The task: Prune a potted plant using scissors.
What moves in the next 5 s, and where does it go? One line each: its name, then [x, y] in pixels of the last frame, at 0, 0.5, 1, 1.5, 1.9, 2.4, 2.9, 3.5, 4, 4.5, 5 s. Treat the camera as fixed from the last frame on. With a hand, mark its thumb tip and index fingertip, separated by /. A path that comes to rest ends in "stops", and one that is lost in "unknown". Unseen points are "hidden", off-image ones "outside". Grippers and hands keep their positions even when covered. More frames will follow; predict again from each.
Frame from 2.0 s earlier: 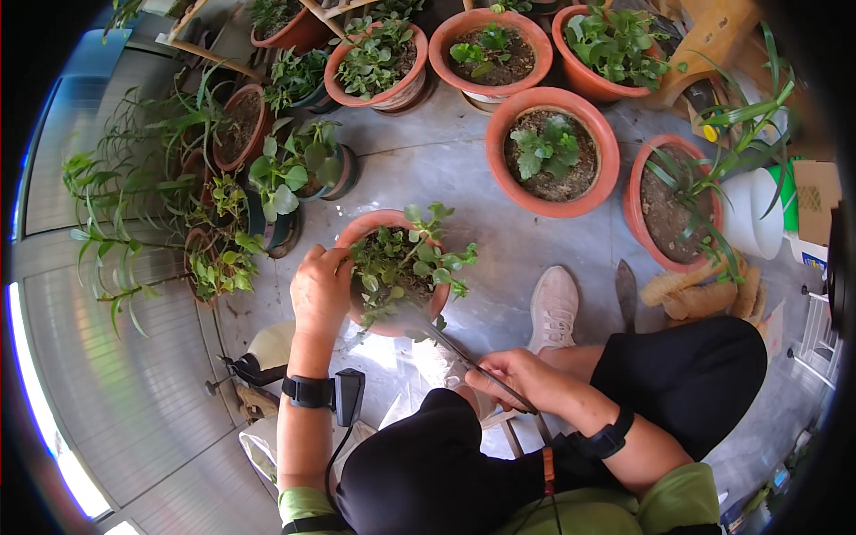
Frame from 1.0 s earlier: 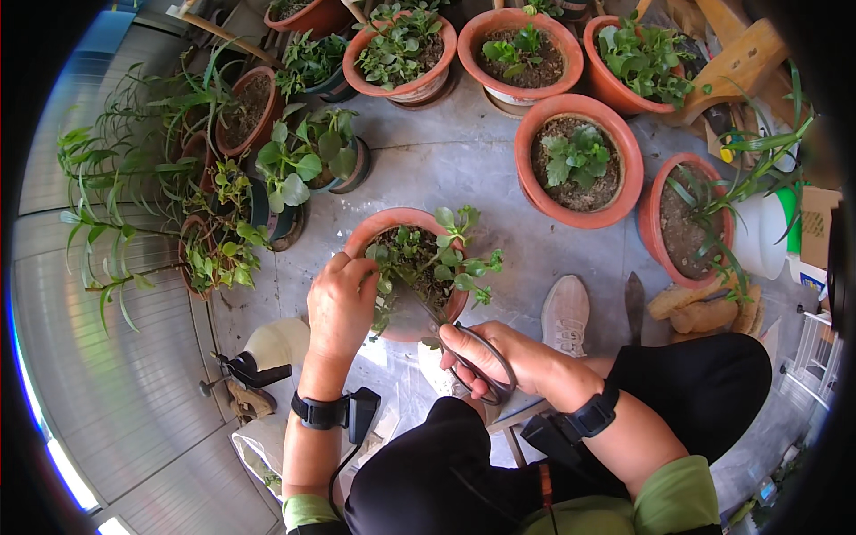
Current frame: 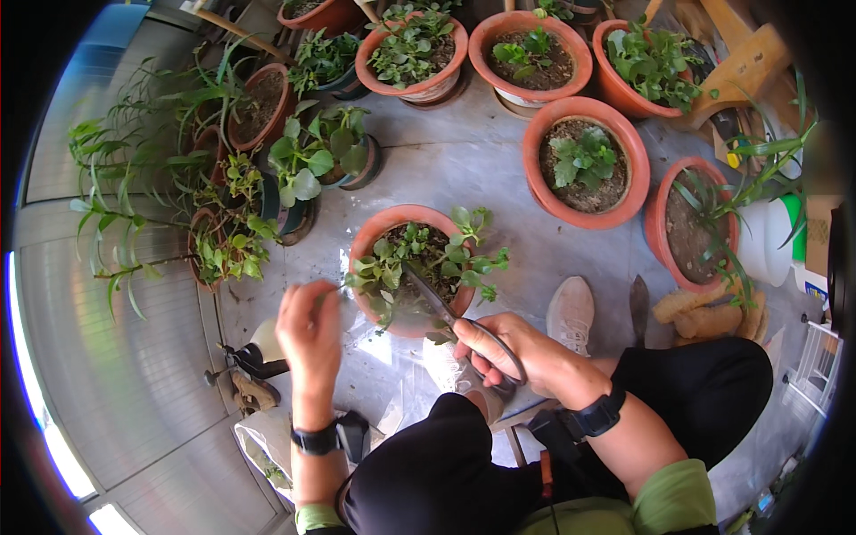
dark metal scissors: [457, 322] [489, 328] [487, 336] [492, 339] [494, 322] [468, 278] [480, 287] [480, 292] [482, 292] [468, 279] [468, 262]
small green leaf cutting: [342, 284] [227, 466] hidden hidden hidden hidden hidden hidden hidden hidden hidden
left hand: [329, 296]/[328, 288] [230, 474]/[229, 470] [322, 352]/[324, 334] [395, 315]/[397, 298] [406, 335]/[399, 296] [424, 321]/[415, 279] [408, 291]/[408, 258] [411, 285]/[408, 262] [406, 290]/[409, 261] [413, 294]/[411, 258] [421, 297]/[412, 265]
right hand: [456, 321]/[463, 360] [484, 336]/[493, 362] [480, 346]/[494, 369] [484, 349]/[500, 368] [489, 339]/[517, 347] [456, 297]/[509, 295] [465, 303]/[528, 299] [482, 315]/[510, 297] [489, 312]/[513, 297] [462, 296]/[515, 283] [459, 279]/[518, 280]

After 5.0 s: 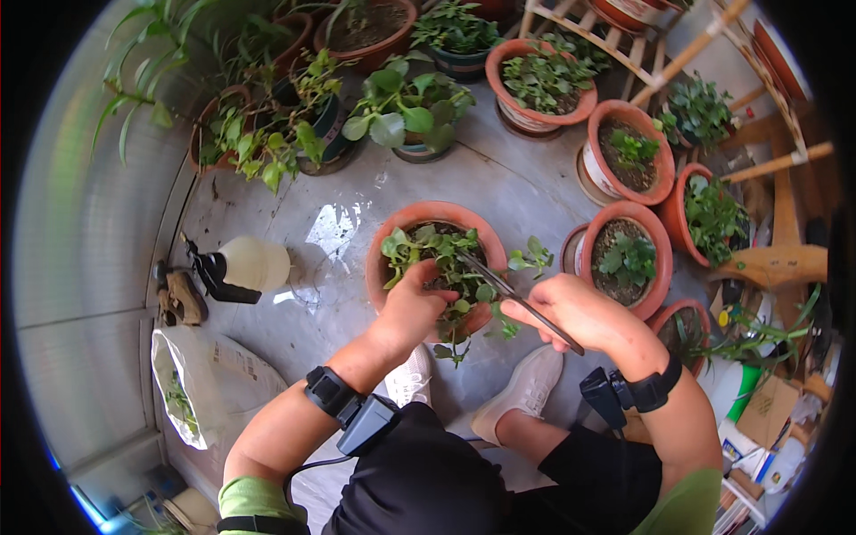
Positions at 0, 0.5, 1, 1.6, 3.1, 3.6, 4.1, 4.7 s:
dark metal scissors: [515, 297] [503, 294] [506, 301] [517, 302] [519, 379] [547, 400] [556, 313] [564, 312]
left hand: [440, 302]/[439, 266] [447, 305]/[455, 267] [438, 297]/[454, 271] [437, 301]/[442, 272] [363, 380]/[374, 355] [419, 340]/[432, 293] [416, 330]/[435, 285] [422, 328]/[440, 284]
right hand: [504, 307]/[545, 333] [509, 303]/[541, 326] [508, 311]/[543, 335] [503, 316]/[545, 335] [508, 375]/[553, 389] [541, 408]/[562, 401] [559, 322]/[563, 312] [450, 350]/[464, 297]

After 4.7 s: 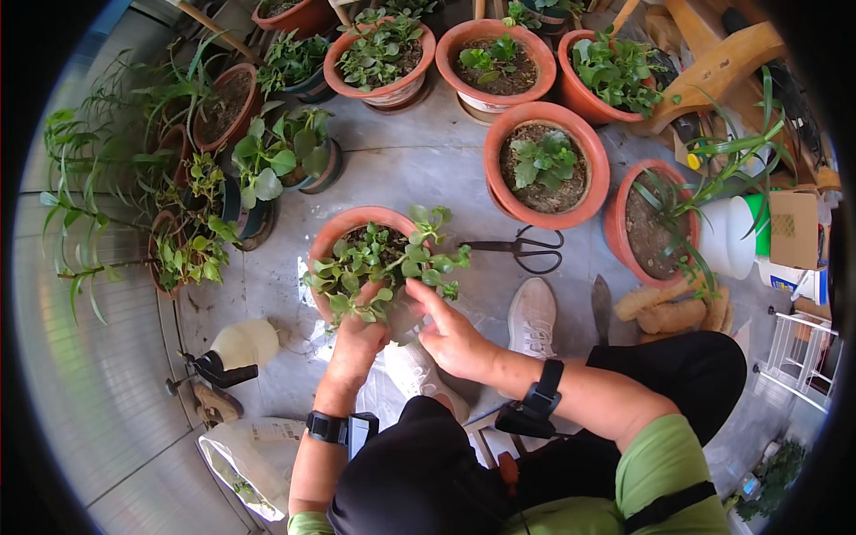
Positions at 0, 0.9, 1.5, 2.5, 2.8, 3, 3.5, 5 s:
left hand: [385, 329]/[385, 282] [388, 329]/[390, 287] [385, 330]/[386, 287] [354, 343]/[357, 338] [325, 352]/[327, 341] [335, 353]/[339, 348] [354, 342]/[366, 346] [378, 269]/[376, 272]
right hand: [423, 335]/[408, 283] [403, 307]/[382, 273] [402, 308]/[385, 288] [390, 332]/[386, 324] [410, 255]/[410, 249] [407, 255]/[406, 253] [401, 256]/[410, 252] [399, 276]/[403, 270]

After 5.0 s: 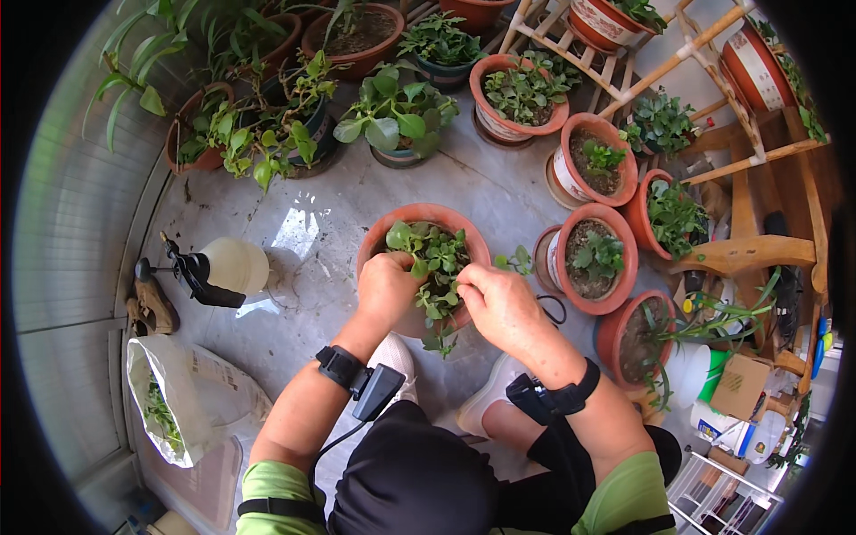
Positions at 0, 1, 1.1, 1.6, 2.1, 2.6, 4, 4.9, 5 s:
left hand: [424, 268]/[417, 269] [369, 309]/[396, 307] [369, 306]/[396, 306] [367, 325]/[380, 330] [365, 331]/[377, 336] [361, 324]/[393, 333] [305, 359]/[317, 340] [376, 324]/[396, 297] [376, 324]/[397, 296]
right hand: [463, 287]/[467, 283] [397, 333]/[397, 326] [397, 334]/[393, 325] [454, 279]/[451, 275] [448, 269]/[448, 266] [391, 348]/[405, 341] [540, 313]/[538, 306] [541, 332]/[543, 320] [542, 333]/[544, 323]

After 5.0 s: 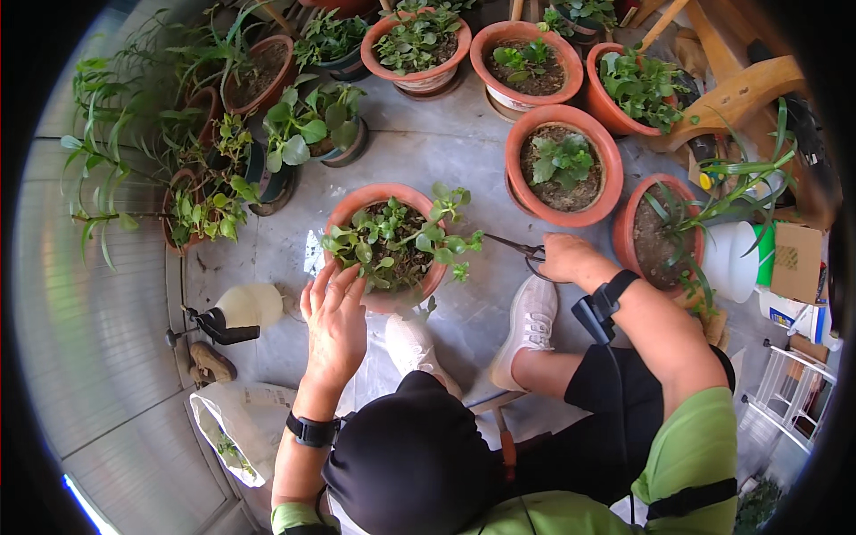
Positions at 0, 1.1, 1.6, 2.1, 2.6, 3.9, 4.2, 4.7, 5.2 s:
dark metal scissors: [527, 249] [454, 344] [437, 343] [433, 336] [464, 349] [479, 363] [444, 357] [415, 337] [412, 332]
small green leaf cutting: hidden hidden [378, 281] [382, 280] [293, 327] hidden hidden hidden hidden
small green leaf cutting: hidden hidden hidden hidden hidden [356, 285] [349, 287] [343, 293] [339, 294]
left hand: [356, 312]/[362, 282] [360, 295]/[356, 261] [371, 286]/[368, 276] [374, 287]/[369, 282] [286, 340]/[278, 335] [351, 302]/[350, 292] [340, 298]/[338, 295] [332, 301]/[332, 298] [330, 301]/[329, 300]
right hand: [547, 264]/[550, 252] [467, 334]/[473, 377] [445, 328]/[457, 375] [439, 326]/[454, 369] [473, 356]/[500, 377] [492, 378]/[519, 393] [443, 373]/[482, 393] [411, 343]/[430, 380] [406, 339]/[423, 377]

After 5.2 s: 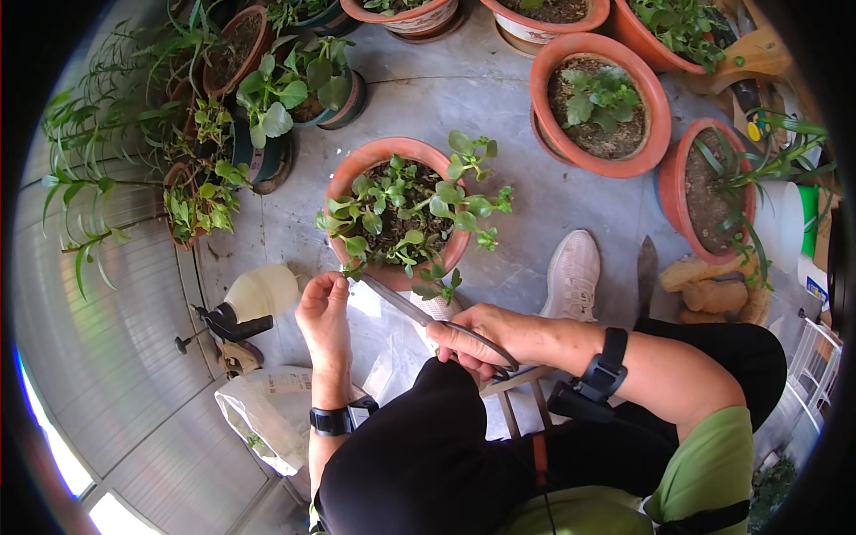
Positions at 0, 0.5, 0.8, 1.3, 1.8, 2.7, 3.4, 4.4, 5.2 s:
dark metal scissors: [432, 322] [434, 317] [434, 319] [427, 322] [423, 321] [431, 326] [425, 319] [476, 334] [638, 210]
small green leaf cutting: [352, 272] [352, 274] [352, 272] [354, 275] [356, 274] [356, 279] [357, 278] [241, 399] hidden
left hand: [342, 280]/[342, 279] [344, 288]/[342, 282] [346, 286]/[343, 278] [347, 287]/[344, 282] [347, 291]/[346, 285] [346, 293]/[345, 284] [351, 292]/[350, 287] [233, 408]/[228, 401] [280, 322]/[275, 316]
right hand: [428, 326]/[452, 362] [428, 324]/[453, 356] [426, 326]/[453, 356] [420, 327]/[447, 359] [414, 325]/[454, 354] [427, 344]/[465, 362] [419, 330]/[444, 356] [475, 353]/[526, 343] [659, 263]/[708, 242]

